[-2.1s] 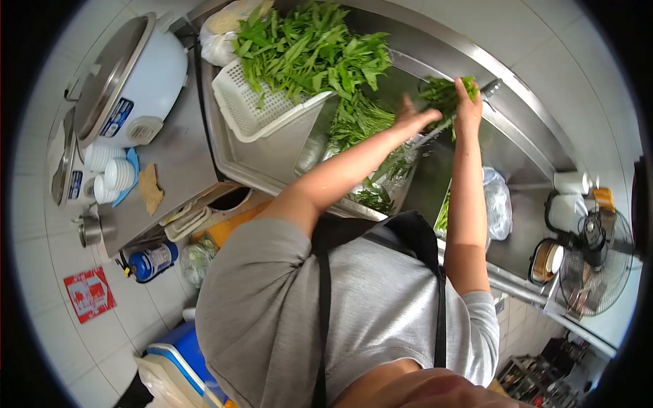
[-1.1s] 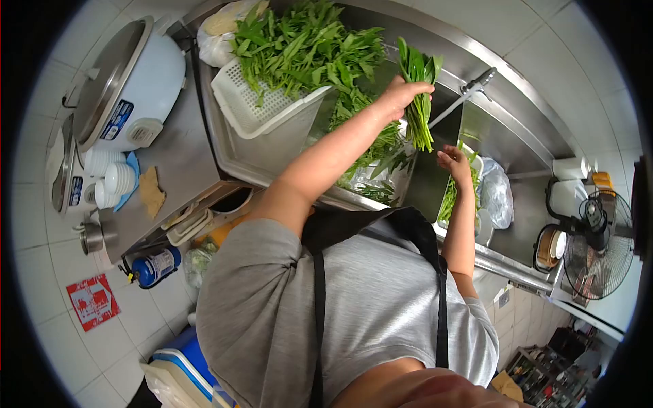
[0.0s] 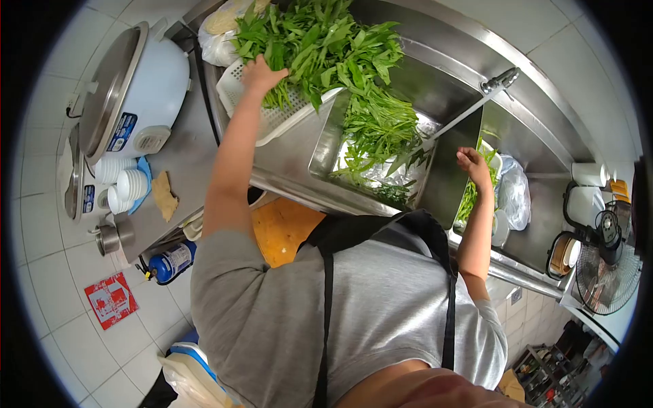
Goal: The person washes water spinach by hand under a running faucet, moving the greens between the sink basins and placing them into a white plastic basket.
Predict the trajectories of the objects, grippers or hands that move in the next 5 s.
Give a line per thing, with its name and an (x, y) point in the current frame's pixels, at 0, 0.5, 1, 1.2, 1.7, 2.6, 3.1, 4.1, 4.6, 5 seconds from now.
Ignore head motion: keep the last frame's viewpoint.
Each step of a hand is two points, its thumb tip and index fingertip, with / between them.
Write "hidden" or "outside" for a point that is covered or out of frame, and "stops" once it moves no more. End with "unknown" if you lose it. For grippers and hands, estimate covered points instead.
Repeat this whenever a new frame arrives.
large bunch of water spinach: (382, 122) (382, 122) (382, 122) (382, 122) (382, 122) (395, 121) (403, 108) (426, 137) (419, 141) (414, 139)
left hand: (283, 70)/(257, 54) (264, 54)/(246, 42) (308, 74)/(310, 79) (311, 75)/(313, 76) (420, 140)/(406, 138) (397, 110)/(399, 96) (405, 103)/(407, 92) (429, 98)/(430, 95) (437, 112)/(439, 107) (433, 112)/(432, 111)
right hand: (459, 151)/(459, 148) (504, 106)/(501, 103) (512, 73)/(520, 75) (512, 79)/(519, 80) (465, 123)/(487, 116) (473, 127)/(486, 116) (468, 130)/(473, 116) (452, 163)/(452, 144) (453, 128)/(450, 129) (440, 135)/(438, 131)

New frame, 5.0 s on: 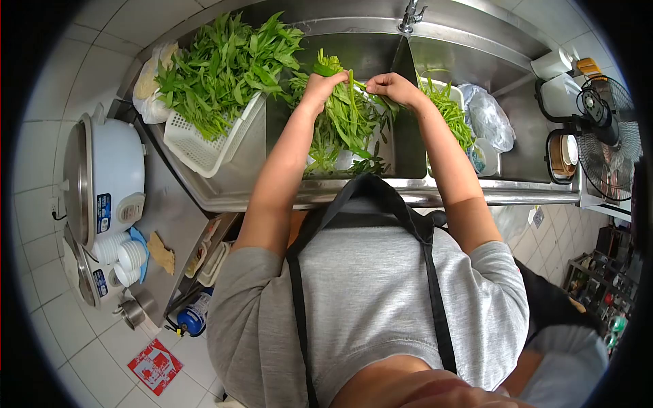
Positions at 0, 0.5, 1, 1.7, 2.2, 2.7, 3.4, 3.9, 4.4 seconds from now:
large bunch of water spinach: (346, 106) (344, 107) (344, 102) (347, 100) (352, 101) (347, 107) (353, 103) (371, 94) (365, 92)
left hand: (346, 72)/(347, 71) (350, 81)/(344, 83) (351, 72)/(348, 72) (341, 73)/(339, 73) (342, 73)/(340, 71) (344, 77)/(342, 76) (358, 76)/(355, 75) (354, 65)/(355, 53) (355, 63)/(355, 51)
right hand: (366, 89)/(363, 87) (376, 57)/(373, 57) (367, 71)/(364, 69) (361, 82)/(360, 82) (389, 68)/(387, 69) (371, 89)/(370, 85) (384, 66)/(385, 63) (455, 83)/(461, 80) (382, 89)/(376, 84)

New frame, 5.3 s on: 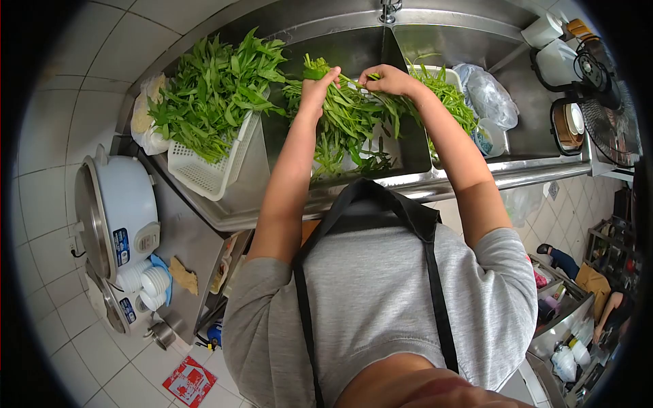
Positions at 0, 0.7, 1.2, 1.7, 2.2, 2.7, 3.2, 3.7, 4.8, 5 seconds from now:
handful of leafy water spinach stalks: (393, 99) (402, 77) (383, 106) (379, 102) (381, 98) (384, 98) (424, 55) (390, 102) (410, 79) (396, 103)
left hand: (339, 68)/(337, 69) (335, 65)/(334, 65) (318, 62)/(320, 62) (322, 61)/(322, 63) (332, 66)/(330, 66) (332, 66)/(332, 67) (304, 71)/(308, 72) (322, 64)/(325, 64) (344, 67)/(344, 65) (344, 61)/(345, 59)
right hand: (367, 83)/(362, 82) (408, 39)/(402, 39) (355, 87)/(353, 83) (352, 79)/(349, 74) (354, 82)/(352, 74) (356, 74)/(352, 65) (434, 22)/(432, 22) (355, 87)/(356, 80) (366, 64)/(366, 38) (360, 80)/(362, 64)

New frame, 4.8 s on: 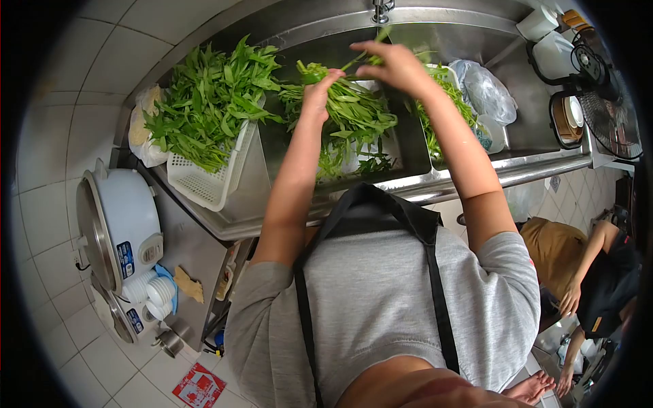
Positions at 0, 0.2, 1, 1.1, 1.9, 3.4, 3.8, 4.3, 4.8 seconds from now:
large bunch of water spinach: (349, 102) (345, 101) (348, 101) (347, 101) (387, 73) (351, 97) (357, 92) (357, 94) (350, 102)
handful of leafy water spinach stalks: (406, 82) (393, 106) (413, 91) (422, 87) (464, 77) (390, 90) (411, 92) (431, 96) (432, 82)
left hand: (338, 72)/(338, 70) (338, 66)/(339, 63) (354, 75)/(355, 70) (353, 76)/(354, 71) (409, 60)/(401, 58) (342, 61)/(340, 60) (354, 60)/(355, 56) (334, 64)/(335, 55) (336, 64)/(337, 65)
right hand: (360, 68)/(358, 42) (355, 84)/(357, 67) (397, 55)/(396, 58) (410, 55)/(407, 59) (454, 47)/(451, 46) (375, 54)/(371, 57) (373, 71)/(374, 61) (403, 75)/(404, 68) (421, 64)/(420, 57)

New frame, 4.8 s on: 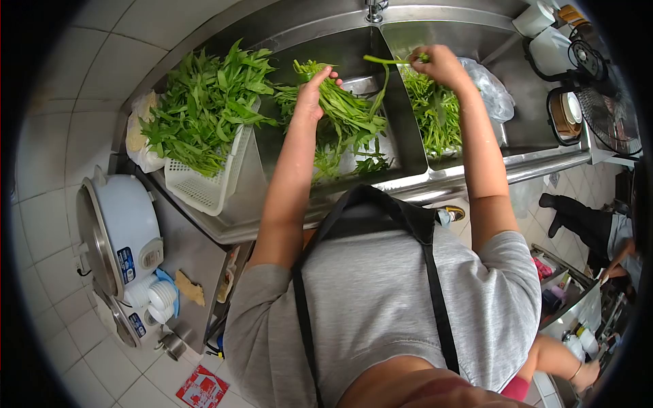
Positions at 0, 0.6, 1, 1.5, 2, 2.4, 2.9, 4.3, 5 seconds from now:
large bunch of water spinach: (344, 104) (342, 99) (334, 101) (339, 104) (341, 101) (326, 105) (347, 93) (340, 100) (345, 85)
handful of leafy water spinach stalks: (426, 82) (413, 104) (383, 106) (387, 102) (380, 95) (419, 61) (389, 78) (407, 91) (415, 89)
left hand: (329, 66)/(331, 67) (319, 74)/(319, 66) (324, 70)/(327, 70) (331, 68)/(332, 72) (338, 66)/(337, 66) (301, 73)/(304, 72) (345, 59)/(343, 53) (314, 72)/(315, 65) (323, 67)/(328, 64)
right hand: (415, 64)/(414, 57) (385, 89)/(383, 83) (358, 89)/(357, 79) (356, 80)/(355, 73) (365, 62)/(362, 63) (444, 31)/(435, 30) (370, 66)/(371, 54) (377, 72)/(376, 68) (393, 75)/(385, 64)

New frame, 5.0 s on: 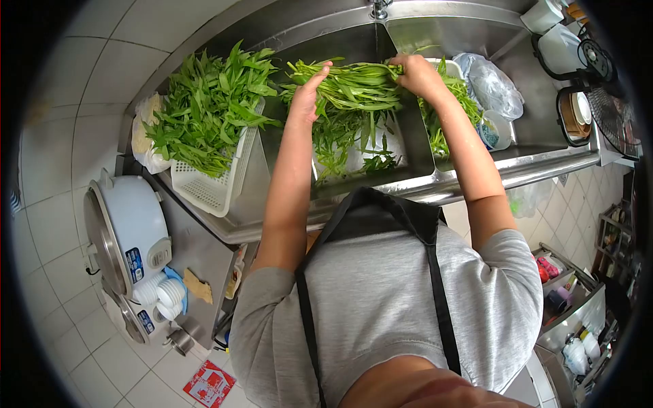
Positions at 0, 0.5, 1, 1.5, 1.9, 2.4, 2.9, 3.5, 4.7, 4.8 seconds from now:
large bunch of water spinach: (349, 86) (341, 91) (345, 103) (341, 94) (337, 93) (332, 95) stops
handful of leafy water spinach stalks: (421, 89) (433, 72) (390, 78) (386, 84) (432, 61) (404, 83) (424, 70) (400, 69) (413, 60) (426, 59)
left hand: (326, 67)/(332, 63) (318, 64)/(320, 64) (317, 68)/(321, 69) (316, 68)/(321, 69) (294, 73)/(310, 70) (300, 72)/(305, 70) (315, 72)/(318, 76) (322, 74)/(321, 73) (298, 75)/(301, 73) (288, 77)/(293, 76)
right hand: (398, 75)/(390, 63) (407, 44)/(404, 29) (351, 74)/(347, 65) (382, 41)/(378, 42) (421, 34)/(426, 29) (362, 64)/(360, 54) (390, 60)/(388, 51) (356, 62)/(356, 52) (417, 25)/(415, 26) (419, 30)/(423, 28)

